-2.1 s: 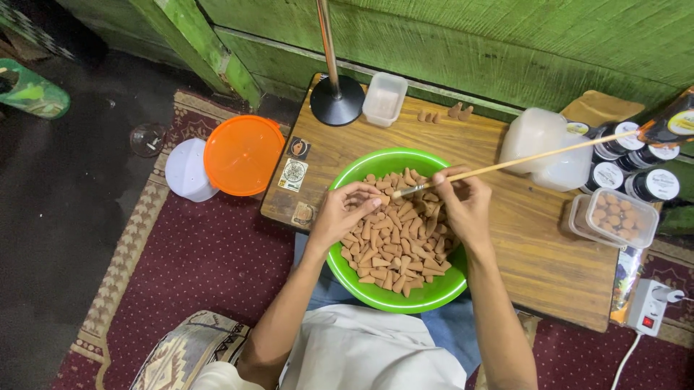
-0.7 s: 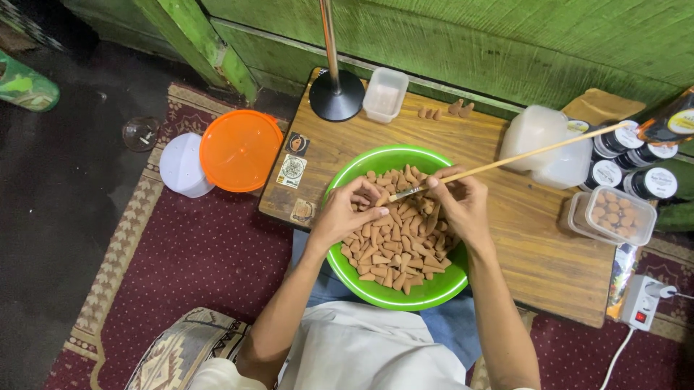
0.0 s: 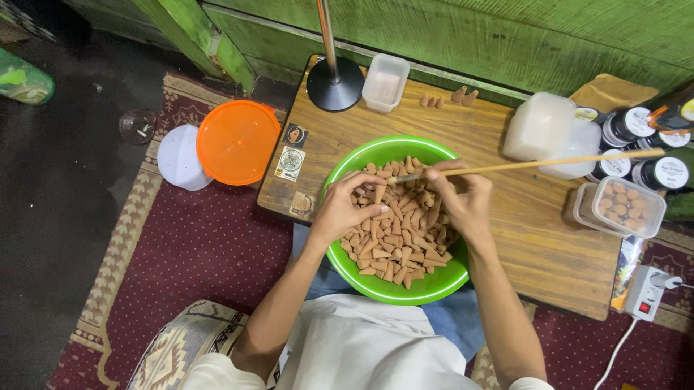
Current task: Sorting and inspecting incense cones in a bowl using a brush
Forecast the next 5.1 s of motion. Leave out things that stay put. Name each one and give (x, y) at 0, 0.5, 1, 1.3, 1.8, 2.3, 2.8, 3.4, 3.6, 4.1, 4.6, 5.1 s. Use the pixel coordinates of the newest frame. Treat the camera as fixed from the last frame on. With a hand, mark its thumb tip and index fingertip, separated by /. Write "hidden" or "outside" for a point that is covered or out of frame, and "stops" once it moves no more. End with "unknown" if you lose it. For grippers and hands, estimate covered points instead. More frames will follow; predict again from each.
long wooden paintbrush: (525, 165) (509, 164) (523, 162) (524, 164) (523, 163) (512, 162) (534, 165) (534, 162) (520, 163) (515, 159) (521, 163) (532, 156)
right hand: (426, 174)/(427, 173) (412, 192)/(415, 188) (423, 179)/(426, 176) (422, 179)/(425, 177) (423, 176)/(424, 175) (412, 188)/(415, 184) (432, 175)/(432, 176) (434, 171)/(432, 171) (416, 182)/(416, 179) (425, 179)/(425, 177) (425, 176)/(425, 174) (437, 164)/(437, 168)

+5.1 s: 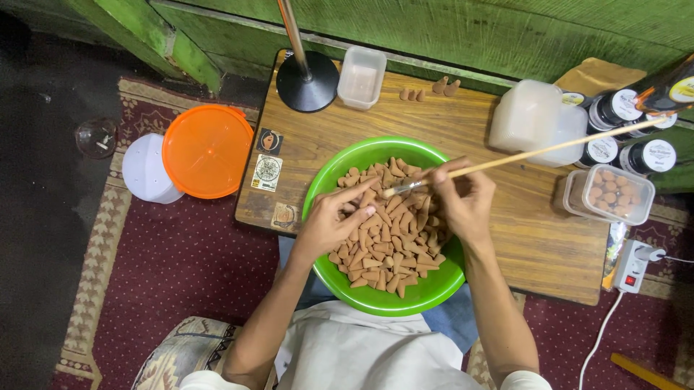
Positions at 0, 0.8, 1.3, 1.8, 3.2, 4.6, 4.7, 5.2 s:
long wooden paintbrush: (524, 155) (519, 157) (493, 150) (476, 120) (387, 202) stops
brown incense cone: (368, 198) (363, 199) (367, 206) (359, 201) (390, 147) (409, 92) (410, 85) hidden
left hand: (372, 216)/(377, 184) (367, 201)/(374, 189) (367, 207)/(372, 199) (365, 203)/(359, 192) (389, 149)/(396, 139) (394, 101)/(400, 94) (402, 96)/(405, 90) (405, 100)/(410, 82)
right hand: (424, 169)/(425, 173) (423, 170)/(420, 169) (407, 172)/(408, 171) (421, 180)/(428, 160) (413, 186)/(413, 177) (418, 97)/(417, 80) (417, 98)/(417, 83) (414, 100)/(419, 92)

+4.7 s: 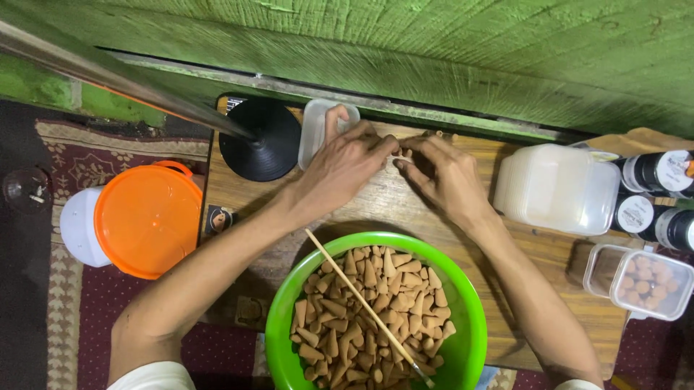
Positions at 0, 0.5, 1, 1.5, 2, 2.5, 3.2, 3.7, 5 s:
small brown incense cone: (406, 153) (398, 151) (398, 154) (395, 147) (394, 145) (404, 152) (394, 151) (392, 149) (417, 150)
left hand: (381, 163)/(385, 158) (385, 171)/(391, 152) (381, 157)/(384, 155) (385, 157)/(381, 140) (377, 155)/(385, 136) (378, 166)/(380, 153) (379, 152)/(381, 143) (375, 135)/(381, 134) (399, 151)/(403, 147)
right hand: (401, 165)/(400, 147) (397, 166)/(403, 155) (398, 167)/(400, 154) (394, 157)/(395, 143) (392, 155)/(395, 136) (402, 165)/(406, 157) (398, 174)/(414, 151) (411, 157)/(401, 154) (427, 155)/(431, 153)

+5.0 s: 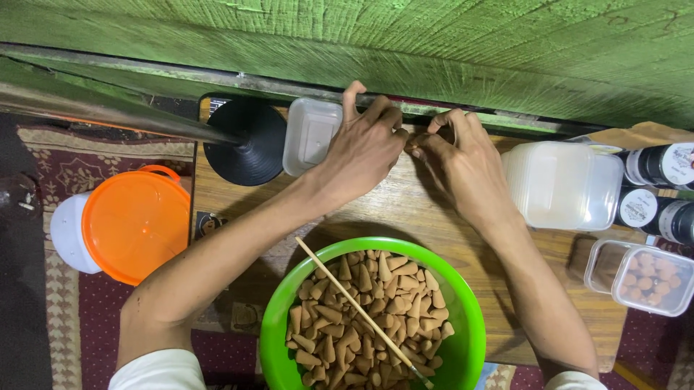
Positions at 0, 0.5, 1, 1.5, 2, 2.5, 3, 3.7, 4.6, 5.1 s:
long wooden paintbrush: (364, 313) (364, 313) (364, 313) (364, 313) (364, 313) (364, 313) (364, 313) (364, 313) (365, 297) (478, 263)
left hand: (391, 148)/(395, 145) (366, 143)/(370, 126) (355, 149)/(363, 154) (366, 152)/(376, 152) (365, 151)/(375, 155) (364, 152)/(370, 151) (359, 152)/(373, 144) (304, 274)/(309, 259) (297, 338)/(299, 327) (307, 341)/(315, 330)
right hand: (420, 152)/(425, 150) (406, 164)/(412, 150) (392, 159)/(397, 151) (396, 158)/(402, 150) (404, 160)/(412, 149) (427, 157)/(423, 151) (416, 160)/(422, 146) (386, 301)/(380, 292) (388, 362)/(386, 337) (442, 329)/(438, 305)

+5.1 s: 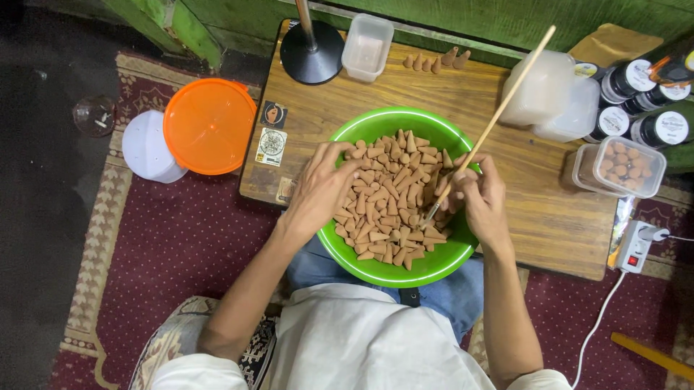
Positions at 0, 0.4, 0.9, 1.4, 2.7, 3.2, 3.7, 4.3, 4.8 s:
long wooden paintbrush: (490, 127) (502, 138) (518, 162) (534, 156) (517, 153) (516, 152) (519, 154) (525, 162) (508, 161)
brown incense cone: hidden (363, 170) (386, 205) (388, 195) (384, 202) (384, 201) (388, 198) (386, 201) (381, 197)
left hand: (352, 174)/(358, 170) (360, 187)/(359, 177) (387, 216)/(387, 183) (385, 205)/(389, 189) (387, 209)/(387, 194) (386, 206)/(388, 193) (386, 206)/(392, 199) (387, 209)/(389, 195) (380, 201)/(389, 200)
right hand: (460, 174)/(457, 161) (455, 175)/(457, 163) (444, 193)/(449, 183) (448, 171)/(453, 164) (444, 168)/(447, 161) (440, 171)/(444, 162) (445, 171)/(446, 165) (445, 172)/(447, 166) (440, 179)/(442, 172)

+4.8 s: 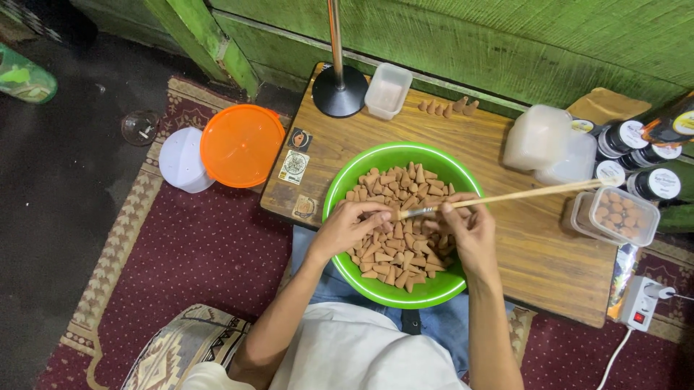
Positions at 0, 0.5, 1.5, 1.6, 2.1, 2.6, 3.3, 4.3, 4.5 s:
long wooden paintbrush: (510, 196) (498, 197) (505, 201) (511, 201) (510, 204) (542, 220) (521, 204) (522, 215) (533, 221)
right hand: (445, 206)/(448, 200) (451, 206)/(452, 200) (445, 211)/(447, 203) (449, 207)/(451, 201) (450, 214)/(453, 207) (460, 207)/(464, 202) (449, 210)/(453, 205) (427, 225)/(433, 218) (444, 213)/(445, 207)

